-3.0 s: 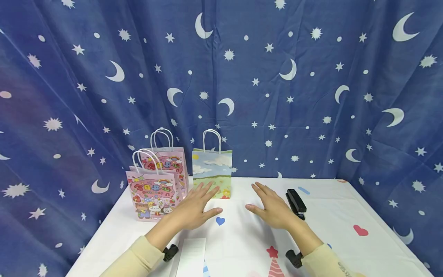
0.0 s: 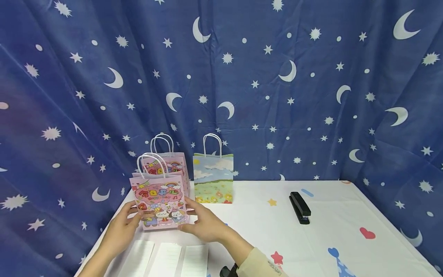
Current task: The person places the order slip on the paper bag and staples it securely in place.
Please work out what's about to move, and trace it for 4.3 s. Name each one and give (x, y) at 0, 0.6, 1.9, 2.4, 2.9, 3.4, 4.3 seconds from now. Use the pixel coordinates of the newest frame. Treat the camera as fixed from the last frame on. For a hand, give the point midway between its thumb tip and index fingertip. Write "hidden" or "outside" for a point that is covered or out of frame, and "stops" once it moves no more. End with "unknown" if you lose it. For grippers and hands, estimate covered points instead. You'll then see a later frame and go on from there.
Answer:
pink cartoon paper bag: (161, 202) (181, 199) (234, 203) (239, 207) stops
left hand: (141, 206) (163, 203) (214, 204) (218, 210) (219, 198) (219, 193) (217, 196)
right hand: (179, 210) (203, 203) (251, 203) (258, 210) (259, 201) (255, 193) (257, 196)

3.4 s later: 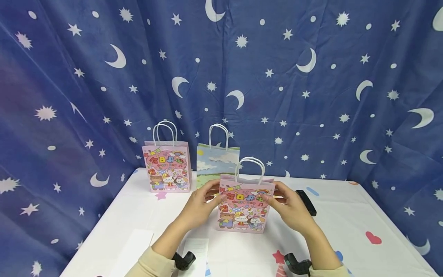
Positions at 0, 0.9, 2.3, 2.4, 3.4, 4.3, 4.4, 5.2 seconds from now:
white lined order slip: (197, 258) (197, 258) (197, 258) (197, 258) (196, 258) (206, 250) (212, 244) (228, 205)
left hand: (224, 188) (222, 192) (211, 211) (209, 218) (191, 246) (202, 232) (206, 224) (219, 188)

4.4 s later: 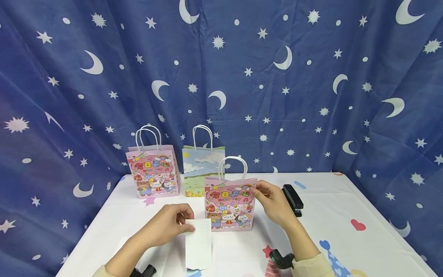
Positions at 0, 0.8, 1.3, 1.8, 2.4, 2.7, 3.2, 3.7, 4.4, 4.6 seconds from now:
white lined order slip: (199, 244) (213, 204) (222, 201) (228, 200) (231, 199) (231, 198) (230, 197) stops
left hand: (194, 225) (205, 188) (216, 179) (222, 185) stops
right hand: (250, 191) (249, 191) (249, 191) (247, 192) (242, 191) (243, 191) (243, 191) (243, 191) (284, 176) (291, 182)

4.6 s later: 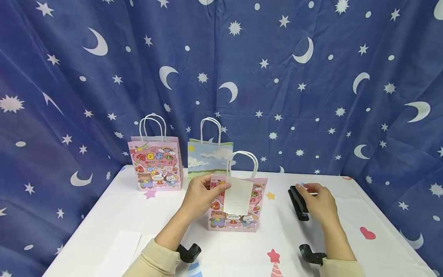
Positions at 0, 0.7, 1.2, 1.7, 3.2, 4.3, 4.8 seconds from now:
black stapler: (299, 202) (299, 202) (297, 202) (296, 193) (293, 177) (257, 175) (250, 175)
right hand: (301, 184) (305, 197) (299, 198) (300, 191) (284, 180) (246, 179) (245, 171)

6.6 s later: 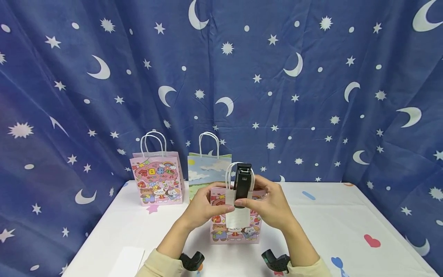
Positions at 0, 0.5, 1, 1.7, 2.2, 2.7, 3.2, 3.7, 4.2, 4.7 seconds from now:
black stapler: (242, 184) (243, 183) (243, 182) (243, 181) (243, 181) (242, 181) (242, 181) (243, 183) (260, 174) (278, 164)
right hand: (237, 192) (236, 191) (236, 190) (236, 189) (237, 188) (236, 190) (237, 191) (244, 181) (255, 177) (275, 167)

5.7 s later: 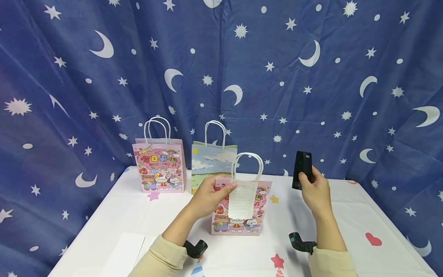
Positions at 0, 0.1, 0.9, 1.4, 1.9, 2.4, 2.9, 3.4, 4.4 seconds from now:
pink cartoon paper bag: (239, 208) (239, 208) (239, 207) (239, 207) (240, 207) (240, 207) (239, 207) (239, 209) (260, 194)
white lined order slip: (242, 201) (242, 201) (242, 200) (242, 200) (243, 201) (241, 200) (241, 198) (240, 200) (262, 186)
black stapler: (302, 170) (303, 173) (301, 192) (300, 200) (301, 202) (305, 200) stops
left hand: (237, 185) (237, 185) (237, 184) (237, 184) (236, 188) (235, 193) (234, 198) (229, 211) (233, 196)
right hand: (304, 167) (304, 169) (303, 187) (303, 193) (303, 191) (279, 178) (254, 200) (250, 213) (268, 200)

